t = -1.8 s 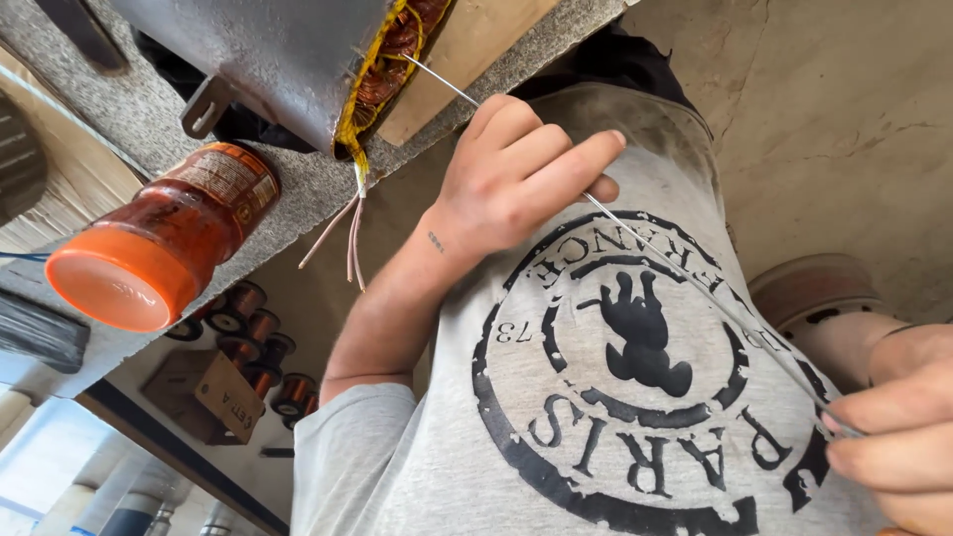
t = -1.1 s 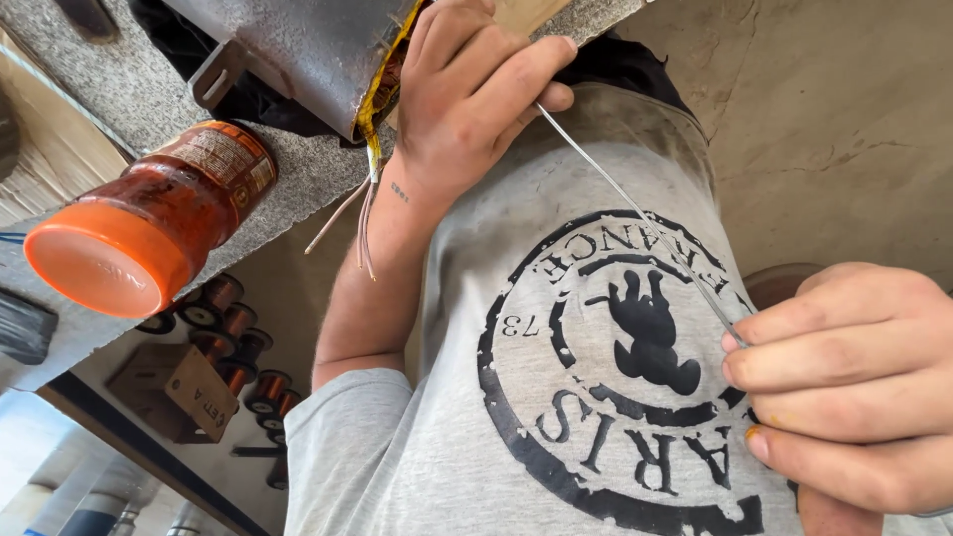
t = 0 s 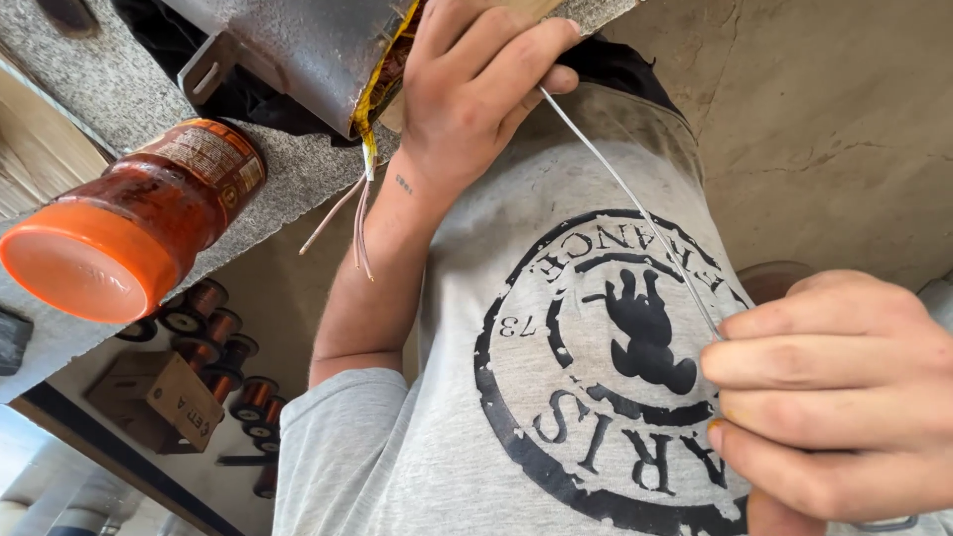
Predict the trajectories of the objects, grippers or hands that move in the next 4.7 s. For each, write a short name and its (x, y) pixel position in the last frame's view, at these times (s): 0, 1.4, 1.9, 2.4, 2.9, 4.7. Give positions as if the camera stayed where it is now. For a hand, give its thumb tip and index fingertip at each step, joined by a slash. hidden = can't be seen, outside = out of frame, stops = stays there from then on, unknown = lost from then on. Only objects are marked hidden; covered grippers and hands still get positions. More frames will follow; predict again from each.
thin metal wire rod with twisted loop handle: (596, 153) (602, 171) (612, 173) (596, 155) (563, 180) (557, 181)
left hand: (576, 75)/(567, 38) (573, 88)/(569, 45) (591, 92)/(574, 59) (585, 82)/(561, 41) (506, 59)/(489, 56) unknown
right hand: outside/(727, 445) (753, 534)/(722, 433) (872, 507)/(740, 393) (843, 514)/(729, 397) outside/(652, 419) outside/(656, 456)

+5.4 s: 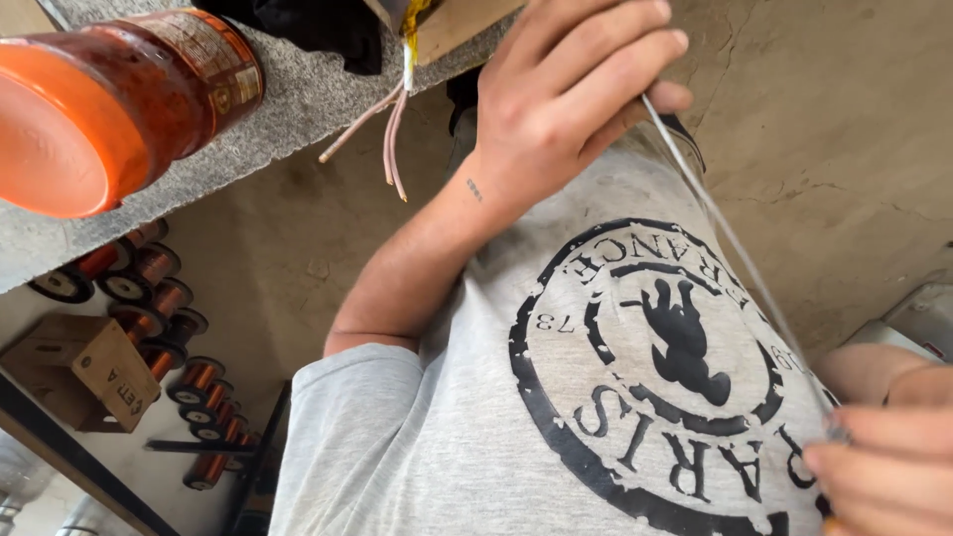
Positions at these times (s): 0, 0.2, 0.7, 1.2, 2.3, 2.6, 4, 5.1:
thin metal wire rod with twisted loop handle: (700, 191) (699, 151) (681, 134) (633, 67) (659, 116) (674, 129) (667, 114) (669, 115)
left hand: (686, 88)/(671, 46) (686, 53)/(672, 35) (686, 57)/(672, 37) (628, 3)/outside (671, 52)/(648, 80) (688, 76)/(665, 27) (675, 54)/(643, 12) (656, 27)/outside
right hand: (852, 498)/(835, 484) (855, 434)/(879, 414) (908, 426)/(826, 332) (773, 245)/(741, 195) (769, 252)/(753, 266) (824, 320)/(815, 328) (847, 326)/(842, 329) (846, 345)/(848, 326)

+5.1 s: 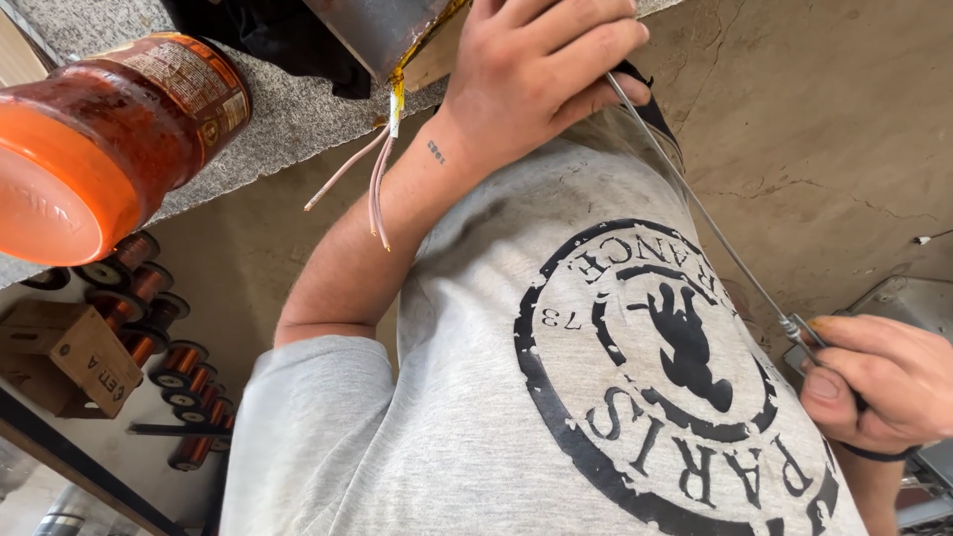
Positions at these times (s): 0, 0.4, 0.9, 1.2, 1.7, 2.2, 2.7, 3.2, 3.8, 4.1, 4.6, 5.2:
thin metal wire rod with twisted loop handle: (663, 156) (680, 181) (655, 129) (633, 97) (634, 133) (662, 160) (667, 166) (653, 164) (677, 127) (686, 113) (699, 93) (608, 202)
left hand: (655, 87)/(635, 36) (670, 128)/(652, 78) (665, 86)/(637, 64) (656, 119)/(632, 67) (654, 119)/(634, 80) (673, 156)/(667, 77) (658, 147)/(656, 72) (621, 120)/(641, 36) (614, 136)/(624, 85) (544, 181)/(543, 175) (401, 205)/(395, 245) (553, 153)/(582, 154)
right hand: (814, 374)/(817, 353) (850, 406)/(845, 383) (790, 312)/(779, 302) (731, 244)/(736, 245) (761, 277)/(751, 275) (826, 381)/(819, 348) (826, 375)/(832, 362) (799, 373)/(811, 355) unknown

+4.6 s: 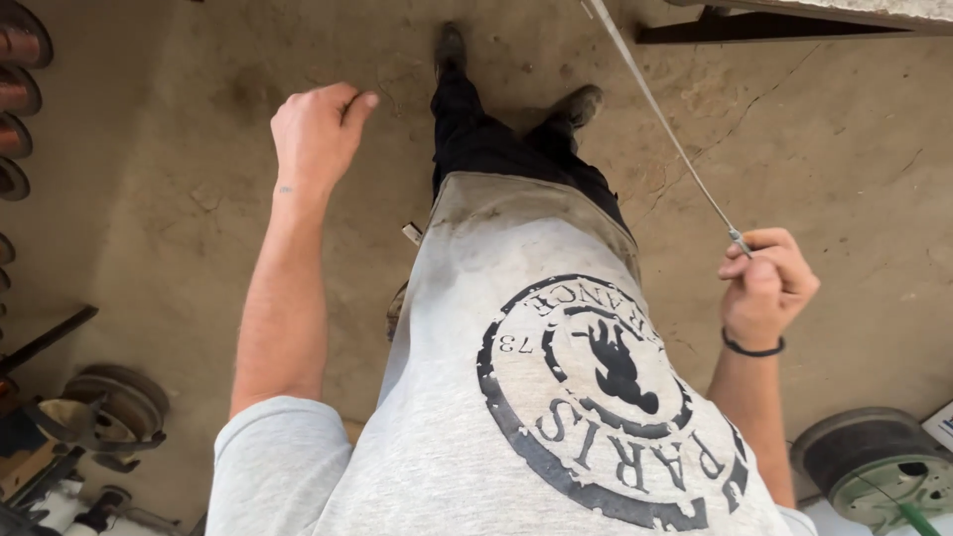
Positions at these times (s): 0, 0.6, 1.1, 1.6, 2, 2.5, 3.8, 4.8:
thin metal wire rod with twisted loop handle: (663, 119) (570, 126) (584, 136) (720, 95) outside outside hidden outside
left hand: (367, 94)/(340, 128) (552, 4)/(572, 38) (578, 91)/(552, 124) outside outside outside outside outside
right hand: (752, 255)/(730, 267) (613, 278)/(618, 311) (610, 276)/(614, 240) (668, 220)/(680, 197) outside outside outside outside

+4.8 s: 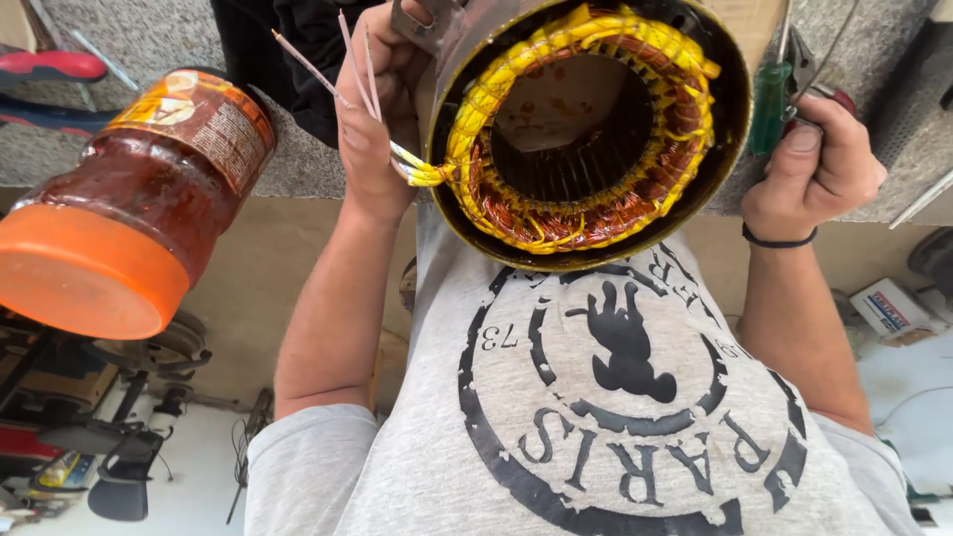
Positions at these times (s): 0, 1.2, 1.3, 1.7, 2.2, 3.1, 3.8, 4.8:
thin metal wire rod with twisted loop handle: (843, 30) (785, 32) (790, 23) (781, 34) (772, 36) (769, 25) (780, 11) outside
left hand: (345, 122)/(431, 20) (317, 128)/(373, 31) (367, 226)/(316, 130) (541, 291)/(509, 212) (273, 400)/(362, 250) (468, 267)/(453, 230) (510, 248)/(481, 179) (544, 267)/(512, 204)
right hand: (807, 136)/(804, 103) (790, 128)/(779, 103) (791, 134)/(783, 111) (789, 138)/(780, 110) (783, 139)/(776, 113) (784, 137)/(780, 110) (791, 131)/(784, 101) (796, 127)/(787, 99)

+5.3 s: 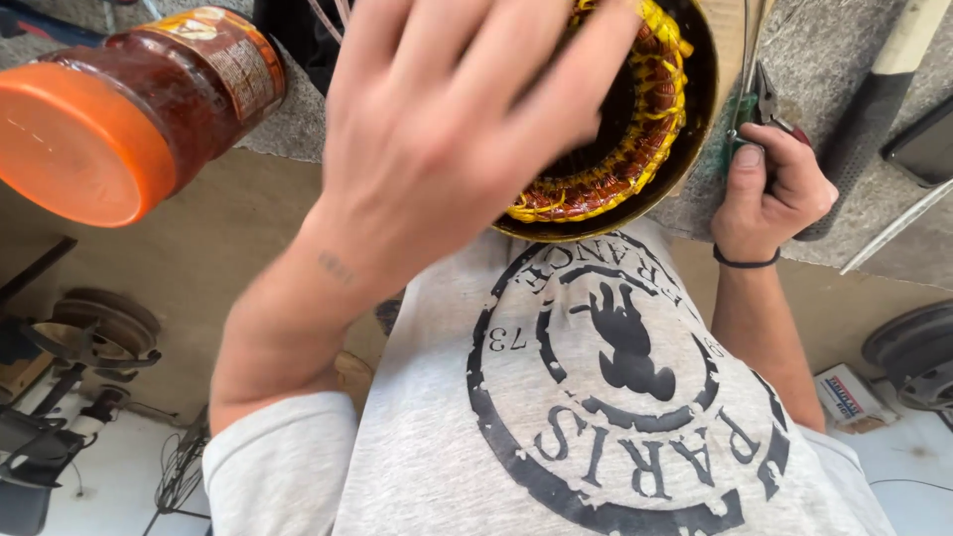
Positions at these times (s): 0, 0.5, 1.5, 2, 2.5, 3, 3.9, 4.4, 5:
thin metal wire rod with twisted loop handle: (750, 30) outside (766, 10) (743, 63) (729, 65) (742, 77) (772, 102) hidden hidden
cylindrical motor stator with copper windings and yellow lacing: (618, 119) (618, 119) (618, 119) (618, 119) (618, 119) (618, 119) (571, 147) (603, 224) (623, 252)
left hand: (610, 45)/outside (631, 74)/outside (333, 181)/(371, 222) (422, 157)/(396, 189) (432, 159)/(407, 192) (415, 138)/(400, 180) (455, 45)/outside (518, 268)/(507, 153) (529, 304)/(534, 181)
right hand: (754, 147)/(749, 130) (756, 146)/(752, 126) (756, 147)/(747, 131) (748, 143)/(743, 127) (744, 141)/(737, 127) (753, 152)/(750, 131) (730, 93)/(669, 14) (739, 238)/(718, 118) (737, 269)/(734, 178)

